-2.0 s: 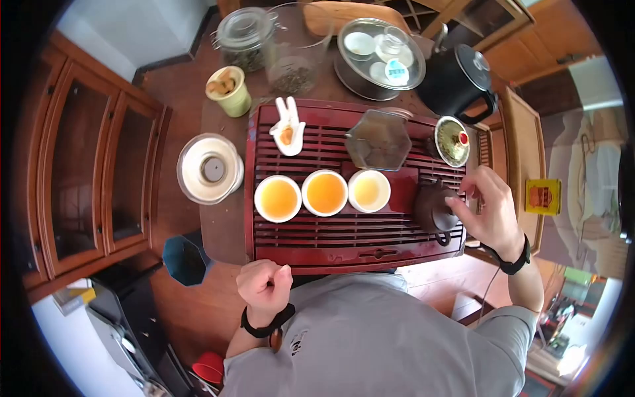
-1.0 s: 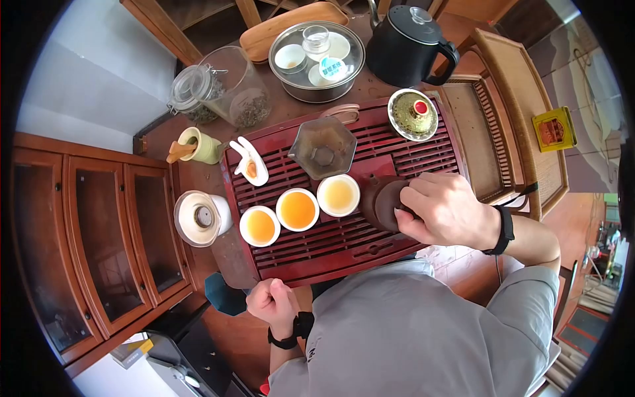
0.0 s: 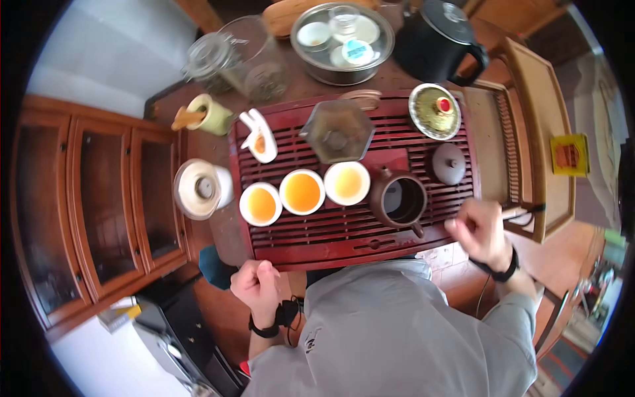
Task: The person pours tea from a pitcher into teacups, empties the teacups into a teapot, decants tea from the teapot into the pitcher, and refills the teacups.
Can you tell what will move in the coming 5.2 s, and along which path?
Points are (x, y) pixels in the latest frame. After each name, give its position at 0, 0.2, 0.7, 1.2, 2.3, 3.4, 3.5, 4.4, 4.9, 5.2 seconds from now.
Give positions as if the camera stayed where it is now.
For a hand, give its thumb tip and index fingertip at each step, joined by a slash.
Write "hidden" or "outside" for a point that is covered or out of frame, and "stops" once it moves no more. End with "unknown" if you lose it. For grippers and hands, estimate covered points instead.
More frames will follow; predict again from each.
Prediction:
small white teacup: (261, 204) (261, 204) (261, 204) (258, 207) (266, 227) (419, 226) (427, 232) (302, 267) (268, 239) (270, 244)
left hand: (259, 259)/(268, 278) (255, 251)/(250, 254) (277, 233)/(232, 196) (271, 222)/(241, 192) (285, 239)/(249, 211) (383, 224)/(408, 180) (386, 221)/(417, 182) (302, 237)/(266, 204) (272, 220)/(238, 193) (271, 224)/(231, 199)
right hand: (444, 226)/(462, 227) (441, 244)/(451, 248) (444, 244)/(447, 247) (439, 243)/(445, 247) (437, 248)/(446, 249) (427, 247)/(441, 250) (426, 246)/(440, 251) (429, 244)/(440, 252) stops

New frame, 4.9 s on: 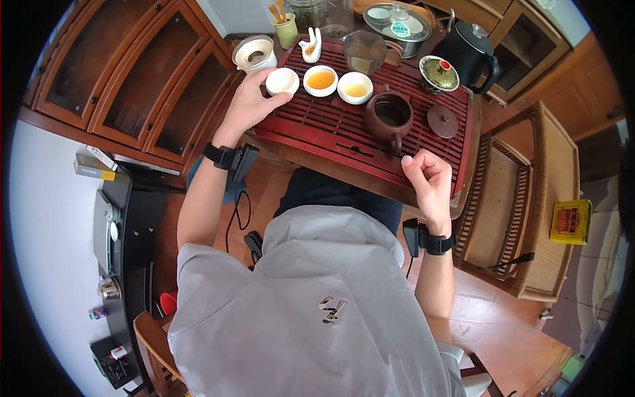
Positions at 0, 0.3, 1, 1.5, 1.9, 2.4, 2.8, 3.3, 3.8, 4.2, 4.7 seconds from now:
small white teacup: (320, 81) (320, 81) (321, 80) (321, 72) (362, 76) (391, 94) (395, 96) (317, 62) (317, 80) (330, 83) (330, 83)
left hand: (288, 96)/(277, 70) (286, 97)/(271, 69) (325, 101)/(319, 70) (327, 90)/(319, 61) (364, 95)/(367, 56) (374, 100)/(408, 78) (381, 103)/(411, 82) (316, 78)/(321, 47) (318, 96)/(321, 65) (343, 101)/(347, 63) (353, 105)/(355, 74)

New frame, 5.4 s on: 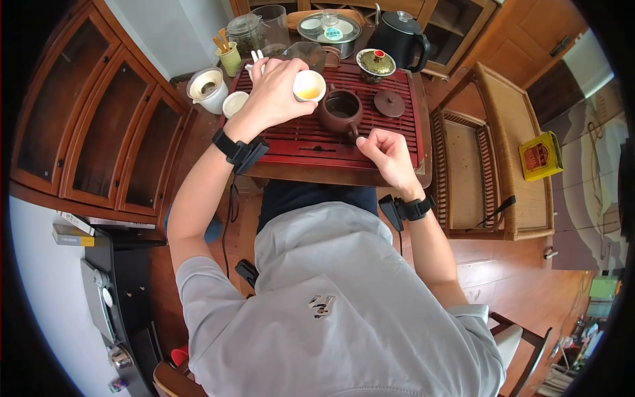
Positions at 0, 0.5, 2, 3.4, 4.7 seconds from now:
small white teacup: (309, 86) (326, 88) (301, 96) (319, 83) (304, 87)
left hand: (308, 104)/(305, 73) (320, 104)/(328, 70) (302, 113)/(296, 88) (314, 98)/(319, 65) (307, 103)/(298, 74)

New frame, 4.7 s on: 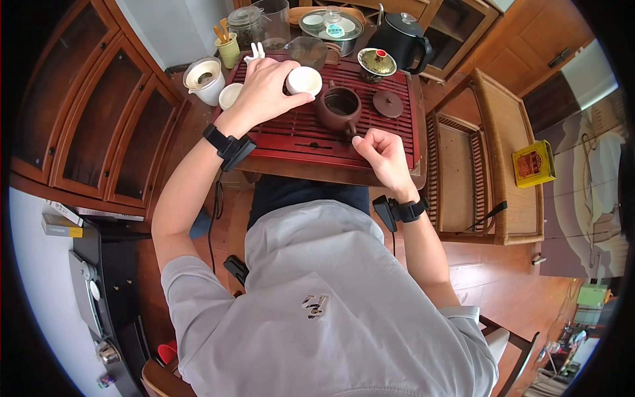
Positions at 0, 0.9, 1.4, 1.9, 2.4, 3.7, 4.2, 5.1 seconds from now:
brown clay teapot: (338, 108) (338, 108) (338, 108) (338, 108) (338, 108) (338, 108) (339, 108) (343, 50)
brown clay teapot lid: (387, 103) (387, 103) (387, 103) (387, 103) (388, 103) (341, 102) (344, 113) (345, 42)
left hand: (305, 99)/(298, 69) (293, 101)/(287, 79) (274, 99)/(268, 69) (269, 107)/(269, 73) (280, 116)/(274, 110) (263, 127)/(285, 96) (294, 142)/(334, 105) (317, 95)/(338, 29)
right hand: (354, 139)/(367, 157) (350, 143)/(365, 158) (368, 142)/(382, 155) (398, 125)/(410, 136) (395, 100)/(407, 99) (338, 106)/(361, 96) (346, 132)/(356, 131) (368, 46)/(370, 48)

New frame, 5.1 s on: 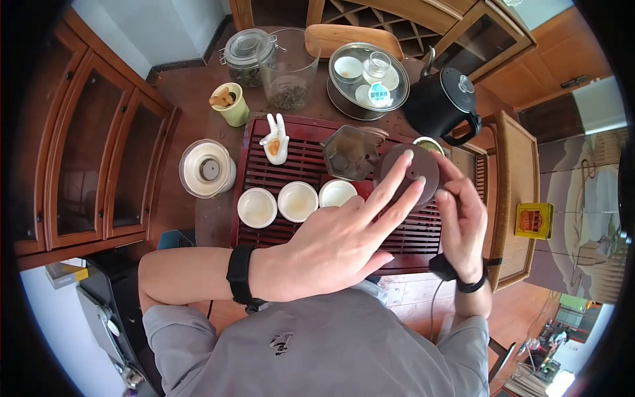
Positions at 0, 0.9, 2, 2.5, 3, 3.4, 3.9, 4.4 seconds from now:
brown clay teapot: (406, 177) (382, 145) (393, 137) (381, 139) (379, 148) (379, 146) (372, 143) (371, 143)
brown clay teapot lid: (413, 175) (373, 132) (387, 124) (375, 130) hidden hidden hidden (357, 147)
left hand: (375, 261)/(418, 183) (350, 170)/(356, 126) (283, 161)/(363, 112) (272, 159)/(355, 119) (293, 168)/(354, 126) (310, 172)/(348, 121) (320, 170)/(355, 125) (327, 170)/(349, 130)
right hand: (440, 193)/(441, 195) (397, 114)/(409, 116) (450, 106)/(455, 113) (443, 157)/(448, 154) (427, 124)/(431, 123) (423, 120)/(421, 114) (385, 106)/(388, 102) (374, 109)/(381, 100)

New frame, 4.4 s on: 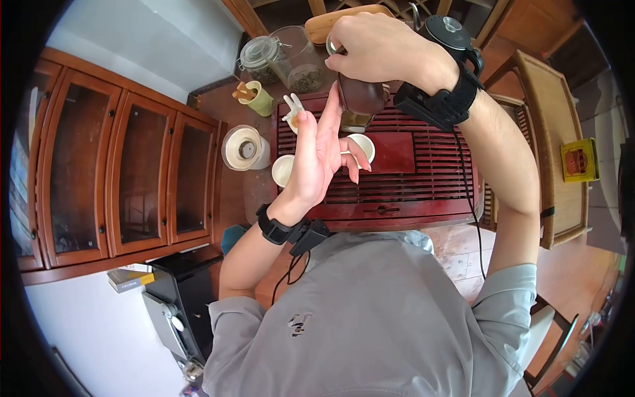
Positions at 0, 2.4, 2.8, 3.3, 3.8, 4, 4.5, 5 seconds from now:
brown clay teapot: (361, 91) hidden hidden (381, 108) (412, 169) (419, 162) (413, 160) (412, 161)
brown clay teapot lid: (340, 93) hidden hidden hidden (414, 162) (423, 156) (418, 158) (417, 158)

